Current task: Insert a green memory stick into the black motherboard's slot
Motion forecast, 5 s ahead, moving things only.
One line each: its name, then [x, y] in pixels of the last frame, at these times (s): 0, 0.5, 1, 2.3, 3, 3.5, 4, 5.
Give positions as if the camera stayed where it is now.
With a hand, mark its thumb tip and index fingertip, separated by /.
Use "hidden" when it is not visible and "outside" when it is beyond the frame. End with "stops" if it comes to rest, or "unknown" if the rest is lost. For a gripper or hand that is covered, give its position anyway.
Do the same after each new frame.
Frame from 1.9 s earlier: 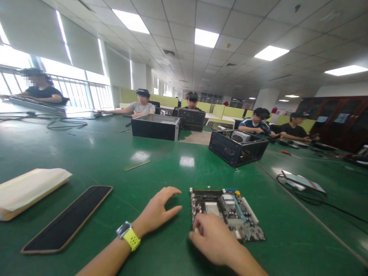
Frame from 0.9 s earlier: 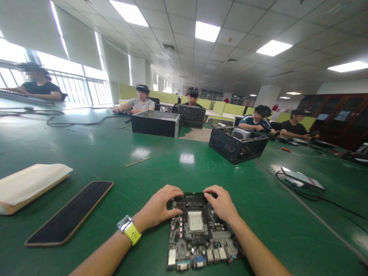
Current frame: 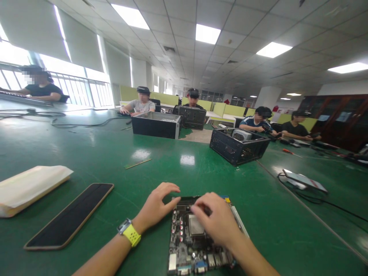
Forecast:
black motherboard: [204, 232] [225, 206] [227, 207] [206, 231] [206, 232] [206, 231] [206, 231] [237, 194]
green memory stick: [191, 199] [191, 199] [191, 199] [196, 198] [196, 197] [196, 198] [195, 198] [222, 176]
left hand: [179, 199]/[181, 194] [176, 195]/[178, 192] [179, 202]/[182, 194] [185, 221]/[189, 199] [184, 218]/[187, 199] [184, 218]/[187, 200] [183, 215]/[185, 194] [179, 201]/[181, 191]
right hand: [192, 213]/[194, 213] [197, 216]/[198, 217] [199, 218]/[200, 219] [212, 199]/[209, 199] [212, 199]/[208, 198] [212, 199]/[208, 199] [211, 199]/[208, 197] [214, 203]/[213, 205]

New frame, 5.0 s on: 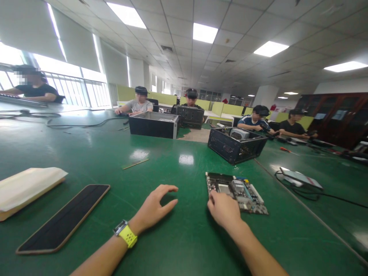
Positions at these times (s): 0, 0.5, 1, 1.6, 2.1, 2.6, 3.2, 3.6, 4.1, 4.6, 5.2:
black motherboard: [235, 193] [207, 222] [203, 230] [203, 230] [203, 229] [203, 229] [203, 229] [208, 229] [244, 190] [215, 215] [210, 234]
green memory stick: [220, 176] [220, 176] [192, 197] [192, 196] [192, 195] [192, 195] [193, 196] [194, 197] [194, 197] [194, 197] [198, 198]
left hand: [176, 201]/[179, 191] [180, 215]/[183, 206] [180, 223]/[182, 208] [180, 225]/[186, 198] [181, 225]/[186, 195] [181, 225]/[186, 195] [181, 220]/[185, 194] [174, 196]/[176, 189] [176, 201]/[179, 194] [183, 217]/[187, 190] [182, 228]/[188, 197]
right hand: [212, 203]/[211, 204] [195, 208]/[192, 214] [207, 198]/[204, 198] [208, 196]/[204, 195] [208, 195]/[204, 195] [208, 195]/[204, 194] [207, 196]/[204, 195] [158, 273]/[169, 260] [225, 196]/[225, 196] [206, 198]/[203, 195] [211, 202]/[208, 202]

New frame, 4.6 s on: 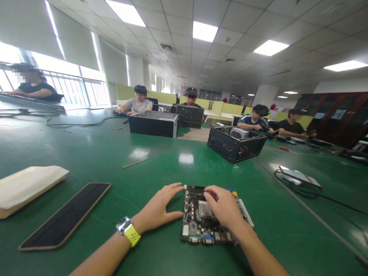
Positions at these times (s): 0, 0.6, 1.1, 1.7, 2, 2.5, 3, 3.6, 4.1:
black motherboard: [214, 213] [209, 231] stops
green memory stick: [199, 188] [197, 196] [195, 198] [196, 195] [196, 195] [196, 196] stops
left hand: [183, 214]/[186, 189] [182, 226]/[187, 195] [186, 222]/[189, 199] stops
right hand: [206, 196]/[203, 193] [211, 200]/[207, 200] [206, 198]/[201, 198] [212, 199]/[205, 194] [212, 198]/[206, 194] [212, 198]/[206, 196] stops

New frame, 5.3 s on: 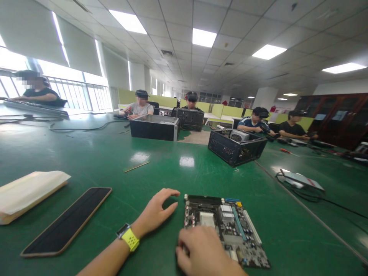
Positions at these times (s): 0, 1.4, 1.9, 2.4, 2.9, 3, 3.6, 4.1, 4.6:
black motherboard: [220, 228] [206, 237] stops
green memory stick: [204, 198] [195, 201] stops
left hand: [176, 203]/[180, 195] [183, 224]/[189, 204] [183, 221]/[189, 204] [183, 218]/[189, 204] [183, 216]/[187, 204] stops
right hand: [183, 244]/[185, 244] [211, 203]/[207, 204] stops

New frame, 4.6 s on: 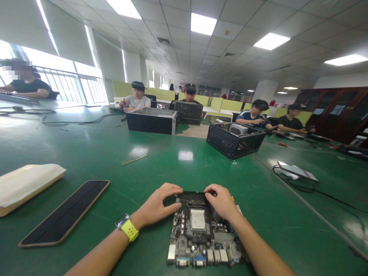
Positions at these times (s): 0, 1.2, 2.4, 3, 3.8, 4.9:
black motherboard: [205, 226] [207, 226] [218, 212] [211, 223] [209, 227] [209, 226]
left hand: [181, 204]/[186, 193] [174, 194]/[177, 186] [177, 197]/[180, 191] [182, 207]/[187, 196] stops
right hand: [208, 195]/[204, 194] [183, 223]/[187, 220] [199, 210]/[195, 209] [214, 193]/[210, 191] [211, 194]/[208, 194] [211, 194]/[208, 194]

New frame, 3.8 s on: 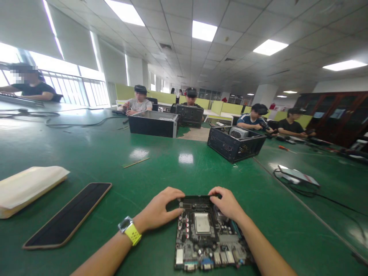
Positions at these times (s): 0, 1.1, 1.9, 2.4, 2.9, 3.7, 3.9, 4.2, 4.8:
black motherboard: [210, 231] [210, 231] [214, 227] [239, 188] [211, 229] stops
left hand: [183, 211]/[188, 198] [182, 211]/[188, 200] [181, 207]/[186, 199] [180, 206]/[184, 198] [183, 216]/[188, 205] [184, 211]/[190, 194] stops
right hand: [212, 198]/[209, 198] [212, 198]/[209, 197] [171, 269]/[176, 257] [222, 201]/[222, 202] [205, 200]/[202, 192] [212, 195]/[209, 196] stops

